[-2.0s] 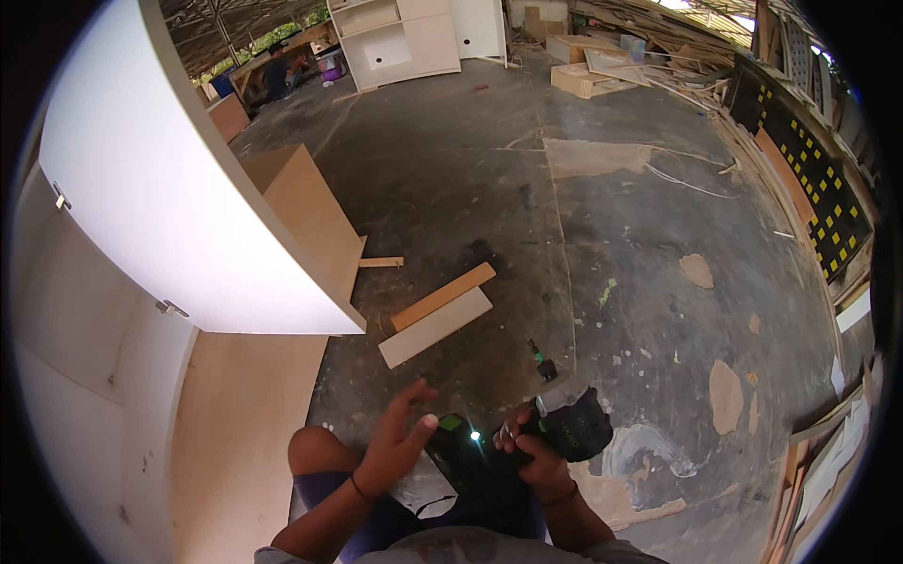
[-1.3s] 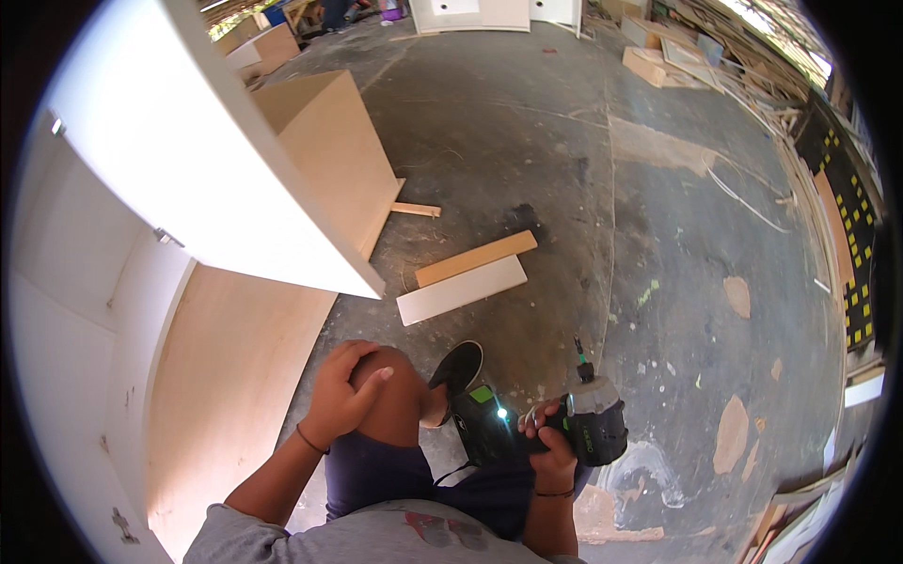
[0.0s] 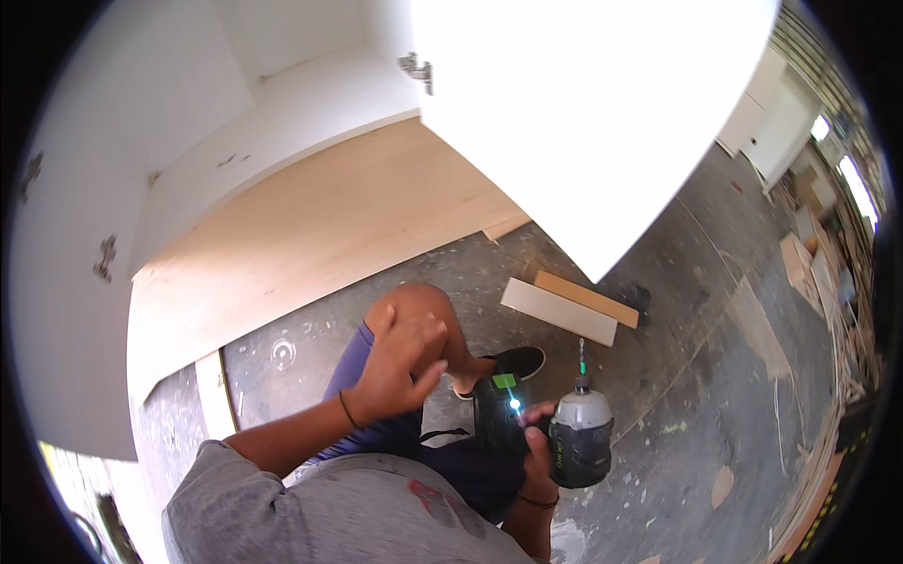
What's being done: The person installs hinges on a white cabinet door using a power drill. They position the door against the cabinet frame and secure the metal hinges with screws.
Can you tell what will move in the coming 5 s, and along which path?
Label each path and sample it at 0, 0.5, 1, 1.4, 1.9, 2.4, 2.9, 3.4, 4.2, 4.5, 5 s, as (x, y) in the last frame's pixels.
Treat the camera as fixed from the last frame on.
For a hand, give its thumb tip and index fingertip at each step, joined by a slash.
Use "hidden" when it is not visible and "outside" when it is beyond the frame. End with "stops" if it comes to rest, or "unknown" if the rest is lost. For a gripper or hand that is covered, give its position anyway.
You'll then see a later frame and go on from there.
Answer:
black and green cordless drill: (550, 434) (510, 369) (356, 273) (342, 295) (333, 278) (349, 289) (358, 282) (347, 255) (360, 144) (355, 134) (360, 129)
white cabinet door with hinges: (586, 92) (586, 92) (586, 92) (586, 92) (586, 92) (586, 92) (586, 92) (586, 92) (675, 8) stops
small metal screw: hidden (258, 161) (258, 161) (258, 161) (297, 142) (368, 190) (382, 185) (386, 175) (410, 67) (398, 60) (398, 56)
left hand: (438, 366)/(441, 324) (498, 413)/(488, 323) (382, 310)/(385, 263) (343, 312)/(352, 283) (351, 284)/(349, 271) (361, 303)/(361, 277) (370, 295)/(378, 268) (367, 267)/(368, 237) (373, 145)/(377, 133) (370, 132)/(374, 124) (375, 125)/(377, 113)
right hand: (525, 428)/(546, 410) (469, 365)/(490, 331) (343, 277)/(354, 235) (273, 171)/(265, 157) (306, 147)/(305, 144) (380, 195)/(378, 195) (396, 189)/(393, 188) (397, 180)/(398, 180) (744, 98)/(819, 121) (747, 88)/(823, 117) (766, 92)/(826, 113)

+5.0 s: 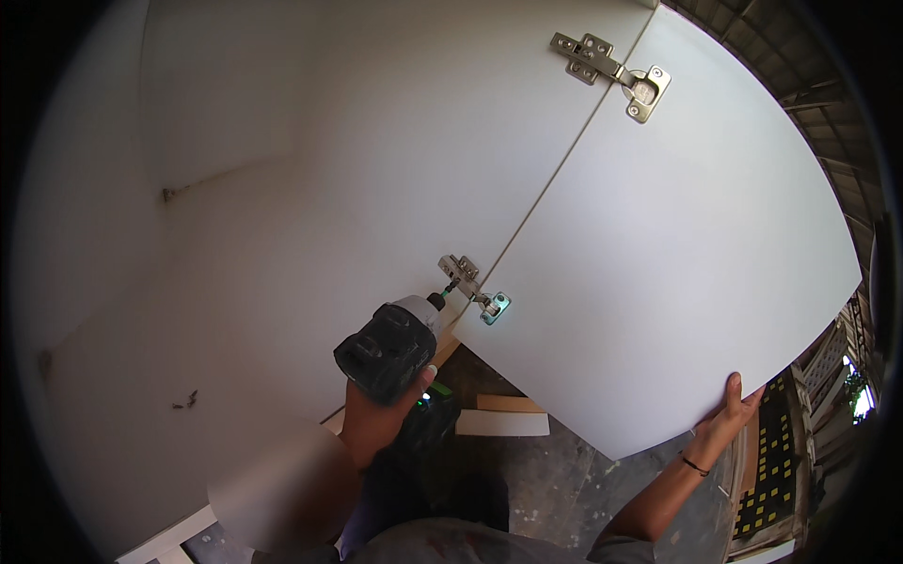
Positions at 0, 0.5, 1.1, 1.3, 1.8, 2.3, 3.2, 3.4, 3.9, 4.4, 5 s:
black and green cordless drill: (398, 372) (408, 353) (414, 349) (414, 348) (414, 348) (414, 347) (416, 348) (416, 347) (418, 346) (421, 345) (409, 309)
white cabinet door with hinges: (674, 240) (661, 255) (663, 259) (661, 260) (661, 260) (659, 259) (659, 259) (659, 259) (657, 258) (657, 256) (659, 235)
left hand: (426, 374)/(416, 350) (437, 345)/(431, 328) (443, 328)/(441, 332) (446, 328)/(442, 330) (447, 331)/(442, 331) (445, 326)/(440, 331) (448, 329)/(442, 336) (449, 328)/(442, 335) (451, 326)/(445, 329) (453, 323)/(449, 327) (450, 294)/(445, 279)

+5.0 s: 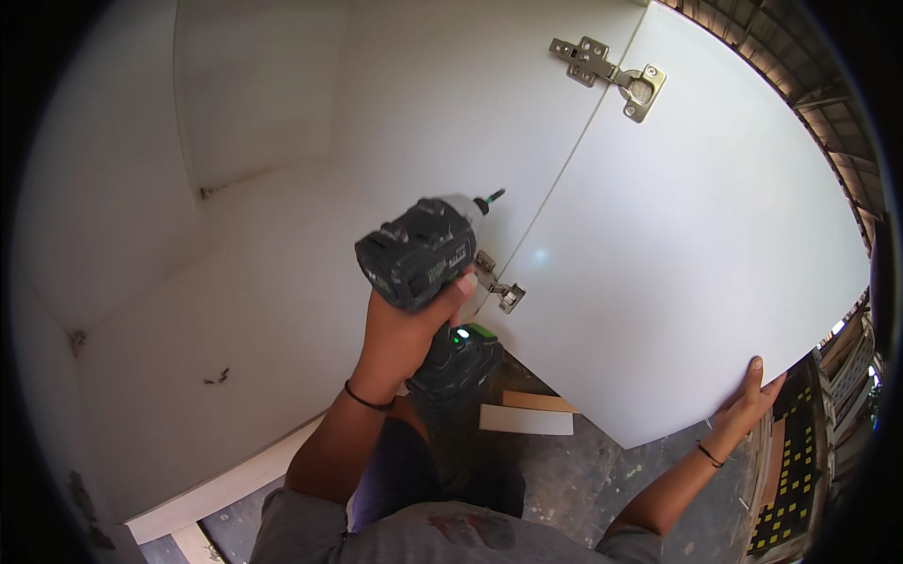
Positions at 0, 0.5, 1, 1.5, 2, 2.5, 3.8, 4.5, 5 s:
black and green cordless drill: (430, 293) (468, 167) (477, 142) (477, 139) (477, 136) (468, 112) (477, 145) stops
left hand: (468, 280)/(464, 268) (522, 122)/(511, 122) (540, 108)/(518, 105) (539, 106)/(519, 104) (540, 110)/(521, 107) (545, 102)/(523, 90) (550, 102)/(526, 103) (539, 102)/(517, 100) (541, 101)/(522, 99)
right hand: (756, 357)/(775, 345) (760, 355)/(776, 343) (761, 357)/(777, 344) (764, 357)/(781, 346) (761, 359)/(777, 345) (761, 359)/(777, 344) (753, 345)/(769, 325) (752, 343)/(765, 325) unknown

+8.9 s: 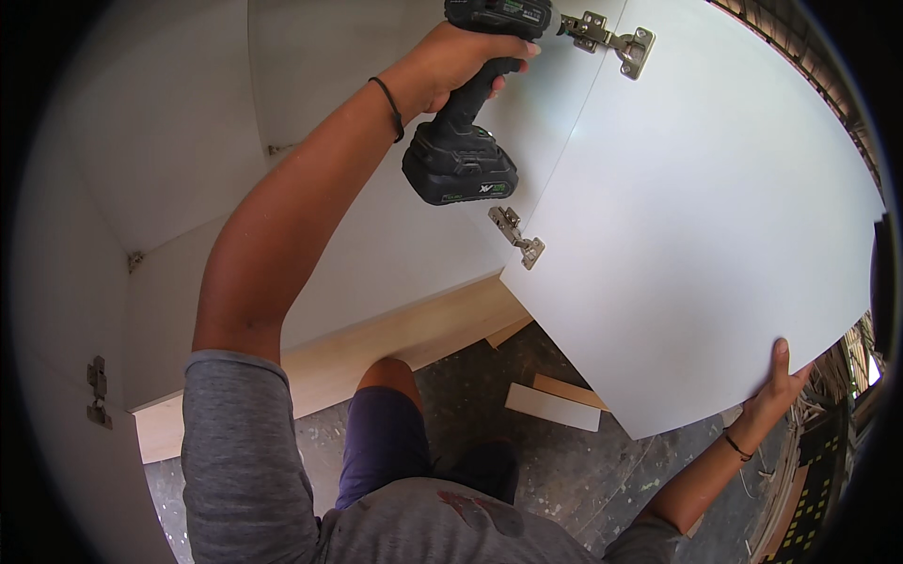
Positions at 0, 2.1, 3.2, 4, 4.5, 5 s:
black and green cordless drill: (474, 92) (485, 100) (475, 102) (426, 147) (347, 204) (347, 210)
small metal screw: hidden hidden hidden (528, 69) (431, 135) (424, 234)
left hand: (536, 51)/(525, 51) (544, 61)/(532, 60) (535, 64)/(524, 60) (458, 117)/(454, 107) (376, 188)/(379, 171) (371, 209)/(371, 191)

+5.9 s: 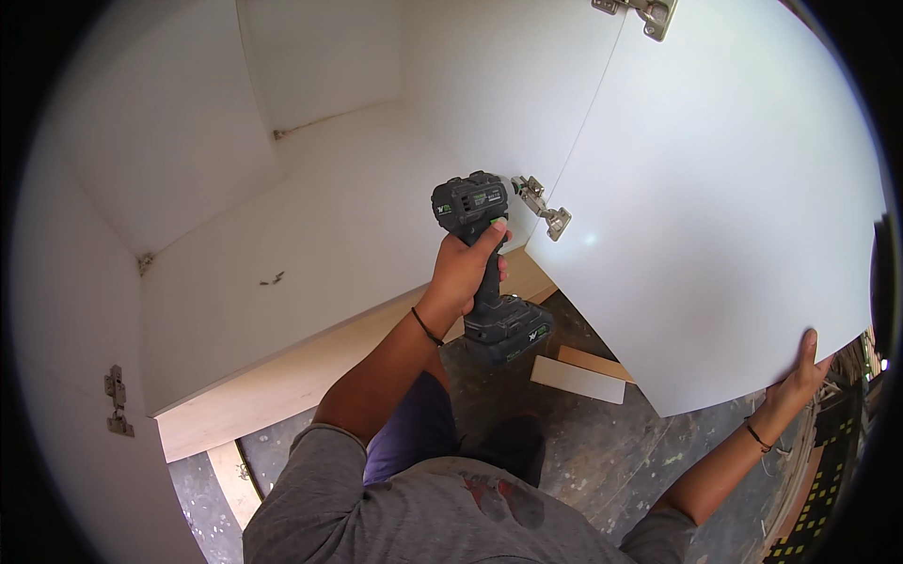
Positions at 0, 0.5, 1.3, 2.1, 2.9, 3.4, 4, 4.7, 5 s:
black and green cordless drill: (483, 261) (487, 262) (489, 267) (487, 263) (426, 262) (375, 244) (345, 194) stops
left hand: (502, 224)/(503, 231) (507, 230)/(508, 239) (505, 231)/(508, 241) (510, 237)/(507, 236) (445, 233)/(444, 221) (383, 205)/(384, 189) (370, 168)/(363, 150) (541, 222)/(502, 183) (548, 219)/(512, 184)

